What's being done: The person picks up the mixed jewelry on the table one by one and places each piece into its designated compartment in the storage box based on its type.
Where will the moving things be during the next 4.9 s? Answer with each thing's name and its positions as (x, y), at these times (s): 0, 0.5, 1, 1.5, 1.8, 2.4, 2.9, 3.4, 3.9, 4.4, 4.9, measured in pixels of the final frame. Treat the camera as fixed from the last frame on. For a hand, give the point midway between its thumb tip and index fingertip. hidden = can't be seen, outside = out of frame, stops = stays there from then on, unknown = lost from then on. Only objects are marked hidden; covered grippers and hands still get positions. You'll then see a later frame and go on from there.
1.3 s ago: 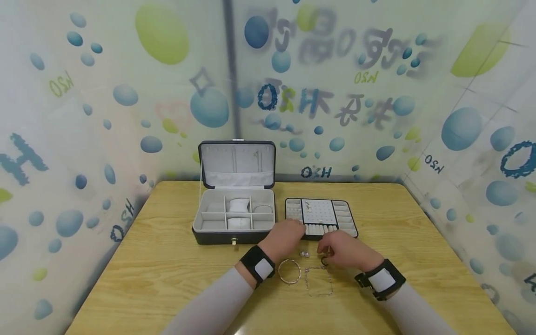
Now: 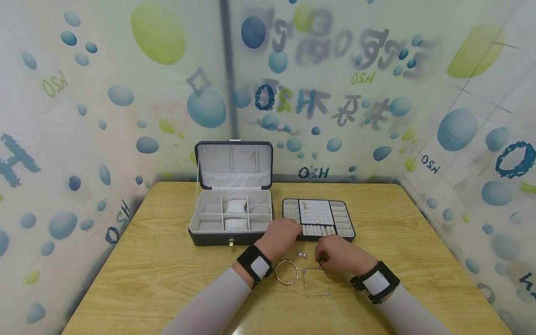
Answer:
black ring: (322, 260) (322, 261) (323, 260) (323, 259) (323, 259) (323, 257) (322, 251) (327, 238) (330, 233) stops
right hand: (315, 264) (316, 265) (317, 265) (318, 264) (318, 264) (318, 262) (318, 254) (323, 241) (327, 234) stops

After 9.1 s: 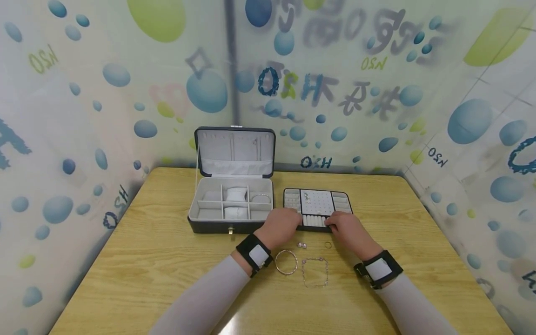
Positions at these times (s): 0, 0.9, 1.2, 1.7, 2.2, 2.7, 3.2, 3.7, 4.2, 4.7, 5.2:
right hand: (323, 225) (324, 226) (323, 225) (325, 223) (323, 229) (321, 243) (321, 246) (321, 246) (324, 246) (321, 246) (326, 247)

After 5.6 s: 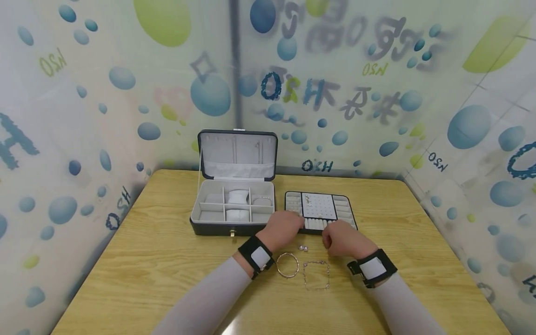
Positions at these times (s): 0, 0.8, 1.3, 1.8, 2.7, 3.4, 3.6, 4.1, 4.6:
thin metal ring: (327, 248) (329, 249) (330, 232) (328, 229) (325, 228) stops
right hand: (327, 251) (329, 247) (328, 233) (324, 227) (322, 227) stops

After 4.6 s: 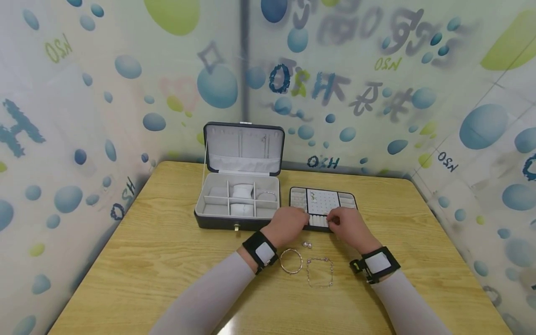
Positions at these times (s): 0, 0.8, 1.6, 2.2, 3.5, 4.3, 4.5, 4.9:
right hand: (324, 223) (324, 224) (325, 224) (325, 224) (319, 226) (314, 234) (314, 236) (310, 242)

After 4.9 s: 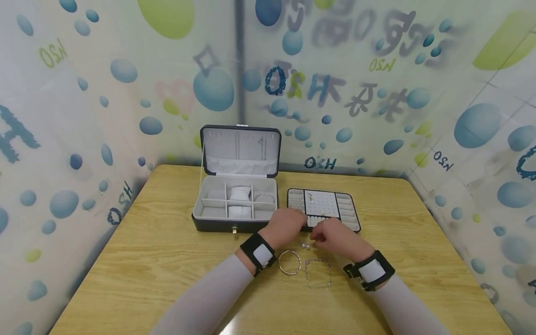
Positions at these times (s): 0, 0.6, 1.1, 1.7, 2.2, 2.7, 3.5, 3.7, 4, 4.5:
pearl earring: (307, 246) (307, 246) (307, 245) (306, 245) (308, 245) (311, 240) (318, 232) (319, 229) (321, 224) (329, 211)
right hand: (308, 243) (306, 249) (304, 249) (302, 249) (302, 249) (307, 243) (315, 234) (316, 233) (317, 227) (327, 213)

